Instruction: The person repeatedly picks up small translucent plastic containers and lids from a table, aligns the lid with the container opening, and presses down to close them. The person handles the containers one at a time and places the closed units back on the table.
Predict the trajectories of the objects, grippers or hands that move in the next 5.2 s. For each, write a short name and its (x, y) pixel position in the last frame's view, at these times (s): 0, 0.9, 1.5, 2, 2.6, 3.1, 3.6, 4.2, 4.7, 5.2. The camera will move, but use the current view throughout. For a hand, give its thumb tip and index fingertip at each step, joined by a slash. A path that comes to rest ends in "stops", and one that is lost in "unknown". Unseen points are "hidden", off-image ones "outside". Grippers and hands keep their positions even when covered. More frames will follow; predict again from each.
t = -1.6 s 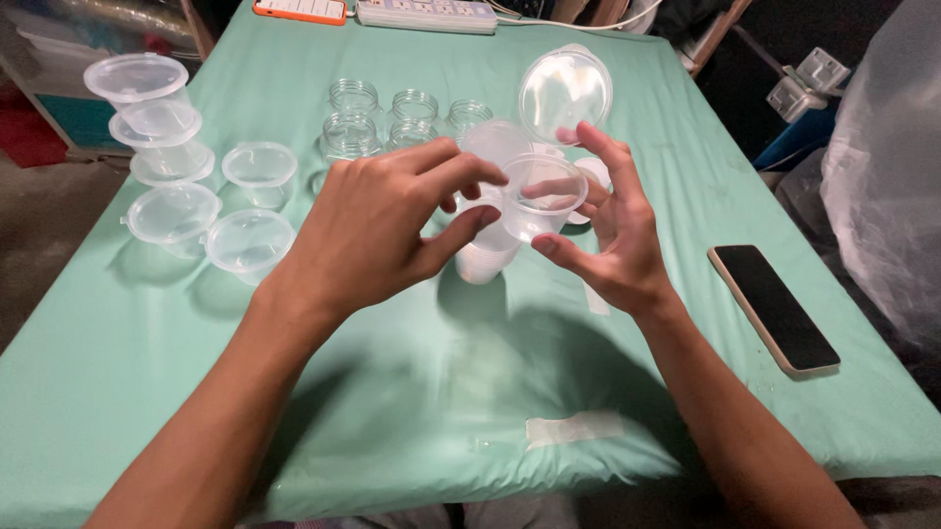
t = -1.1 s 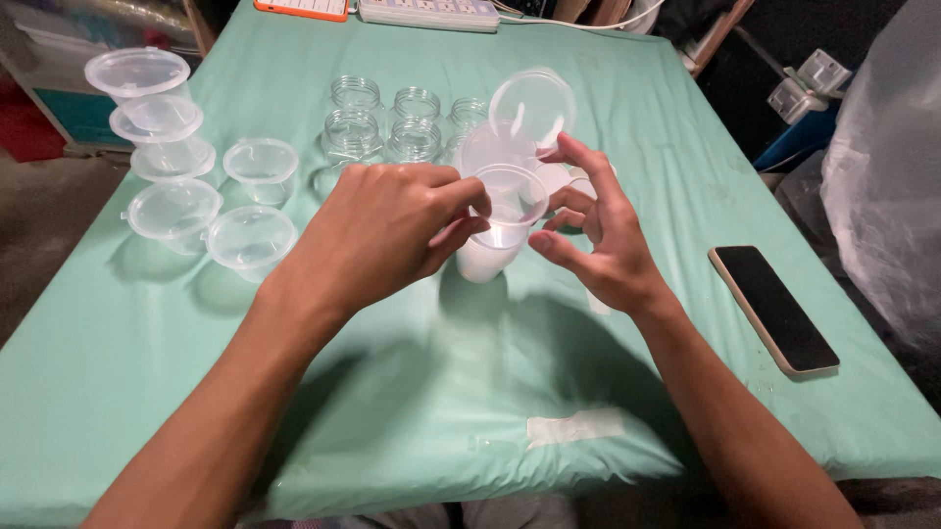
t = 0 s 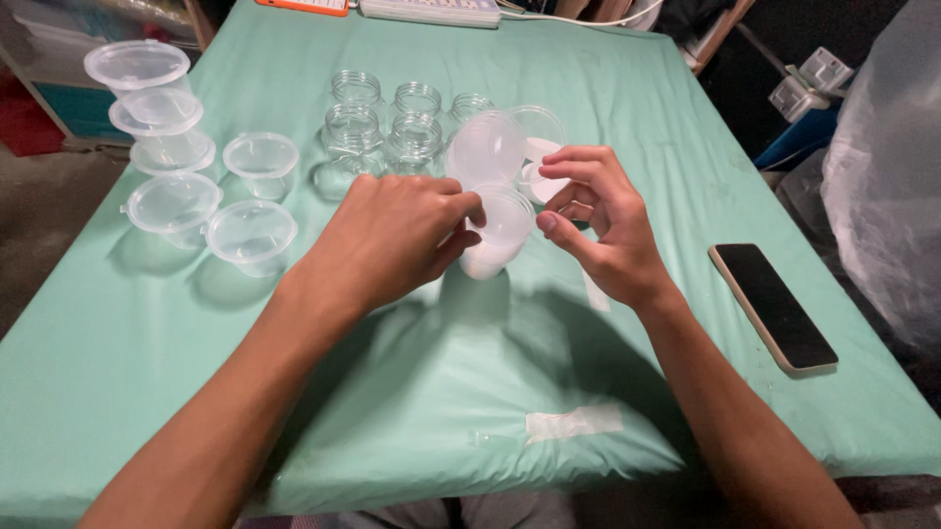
translucent plastic cup with hinged lid: (141, 73) (141, 73) (141, 73) (141, 73) (141, 73) (141, 73) (155, 56) outside (549, 145) (519, 196)
left hand: (462, 237)/(465, 224) (450, 216)/(455, 197) (309, 138)/(264, 83) (323, 189)/(277, 149) (285, 144)/(234, 101) (278, 144)/(221, 146) (275, 142)/(212, 139) (293, 110)/(230, 18) (504, 268)/(548, 209) (533, 247)/(540, 227)
right hand: (538, 221)/(543, 174) (534, 226)/(530, 192) (532, 229)/(528, 197) (535, 230)/(530, 199) (533, 228)/(529, 199) (533, 226)/(530, 199) (533, 228)/(530, 201) (543, 221)/(537, 198) (571, 229)/(620, 118) (536, 259)/(543, 184)

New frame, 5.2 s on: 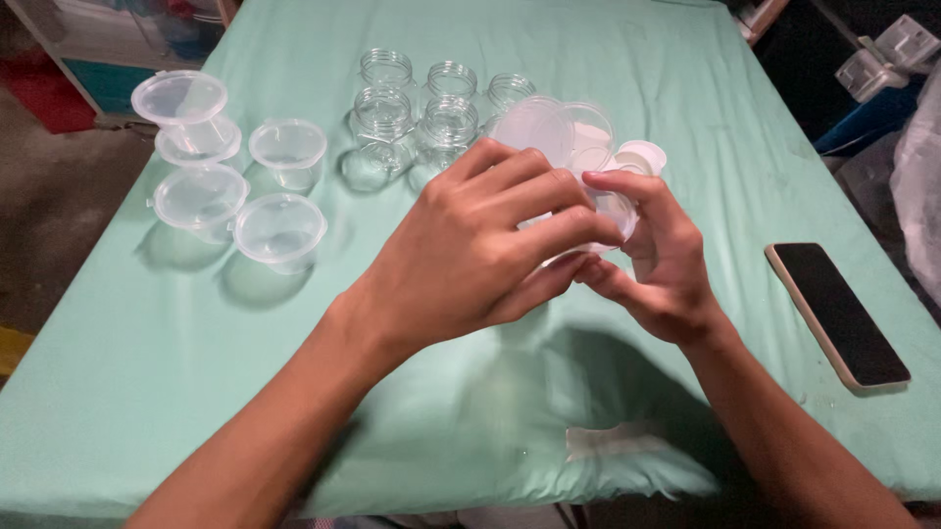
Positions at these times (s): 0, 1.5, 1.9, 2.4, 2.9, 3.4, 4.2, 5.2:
translucent plastic cup with hinged lid: (591, 215) (625, 217) (611, 210) (600, 229) (602, 228) (599, 227) (568, 256) (595, 183)
left hand: (585, 256)/(596, 236) (545, 226)/(589, 204) (565, 206)/(613, 194) (597, 242)/(581, 228) (596, 230)/(586, 216) (586, 232)/(574, 220) (498, 112)/(497, 84) (528, 205)/(556, 165)
right hand: (581, 263)/(593, 180) (600, 274)/(641, 157) (620, 256)/(638, 155) (608, 277)/(591, 161) (603, 267)/(596, 151) (587, 274)/(615, 149) (563, 316)/(642, 162) (576, 216)/(591, 178)

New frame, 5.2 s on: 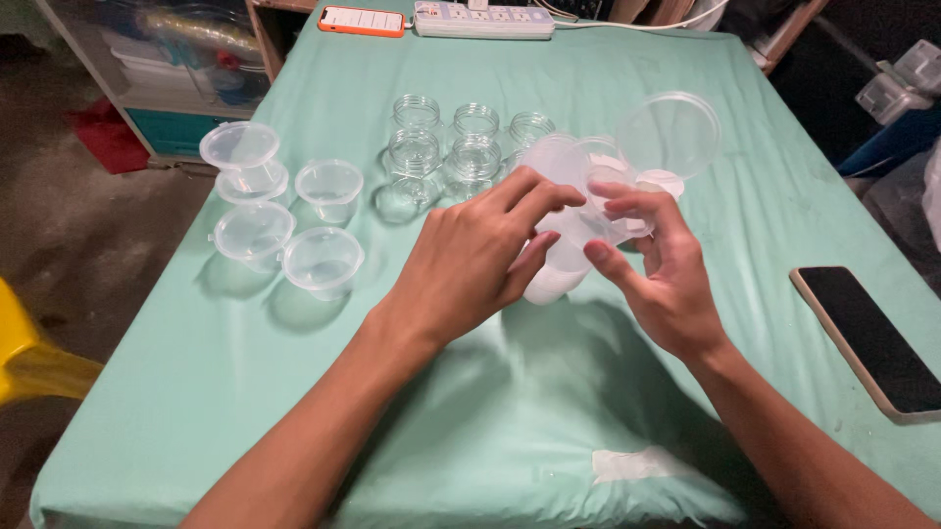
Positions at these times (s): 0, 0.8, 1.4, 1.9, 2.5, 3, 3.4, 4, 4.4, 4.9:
translucent plastic cup with hinged lid: (610, 215) (569, 231) (566, 236) (563, 239) (565, 245) (565, 245) (565, 245) (565, 245) hidden hidden
translucent plastic cup with hinged lid: (322, 262) (322, 262) (322, 262) (322, 262) (322, 262) (385, 252) (442, 243) (575, 223) (613, 231) (621, 235)
left hand: (546, 237)/(571, 200) (541, 246)/(539, 237) (530, 254)/(540, 246) (524, 263)/(538, 253) (370, 225)/(399, 188) (372, 233)/(399, 202) (404, 210)/(447, 170) (572, 260)/(604, 251) (634, 287)/(674, 284) (621, 256)/(632, 220)
right hand: (594, 246)/(606, 210) (579, 259)/(598, 196) (579, 261)/(586, 221) (575, 267)/(581, 224) (631, 231)/(632, 229) (618, 244)/(618, 247) (616, 249)/(617, 251) (629, 286)/(623, 188) (631, 294)/(595, 235) (625, 288)/(603, 248)

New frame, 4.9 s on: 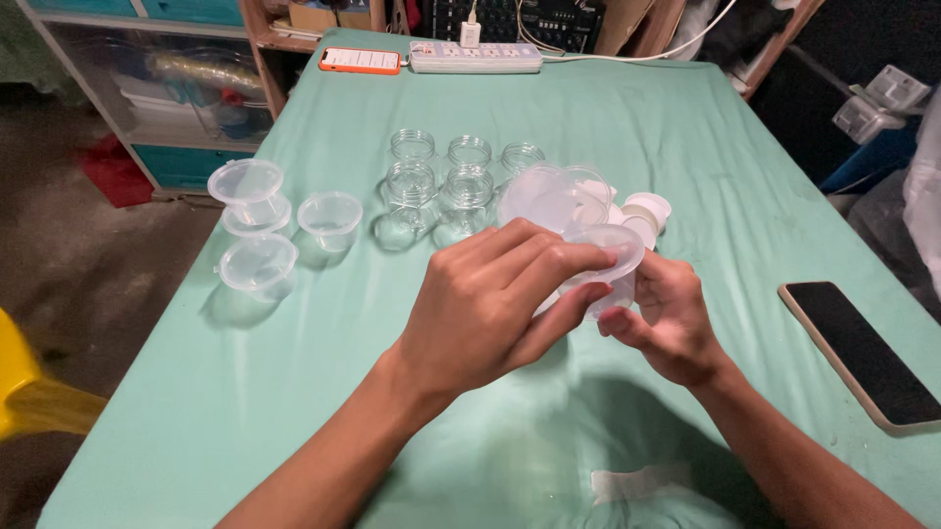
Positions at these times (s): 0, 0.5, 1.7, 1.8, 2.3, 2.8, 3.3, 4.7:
translucent plastic cup with hinged lid: (598, 267) (598, 269) (568, 303) (570, 314) (564, 291) (576, 279) (570, 267) (556, 268)
left hand: (601, 286)/(608, 253) (596, 284)/(593, 265) (534, 219)/(522, 210) (514, 209)/(508, 201) (530, 201)/(497, 158) (560, 231)/(549, 199) (598, 299)/(567, 213) (575, 296)/(546, 226)
right hand: (611, 314)/(590, 275) (613, 316)/(589, 273) (580, 355)/(564, 283) (580, 365)/(561, 288) (576, 334)/(579, 261) (580, 318)/(592, 243) (580, 296)/(598, 223) (598, 265)/(593, 253)

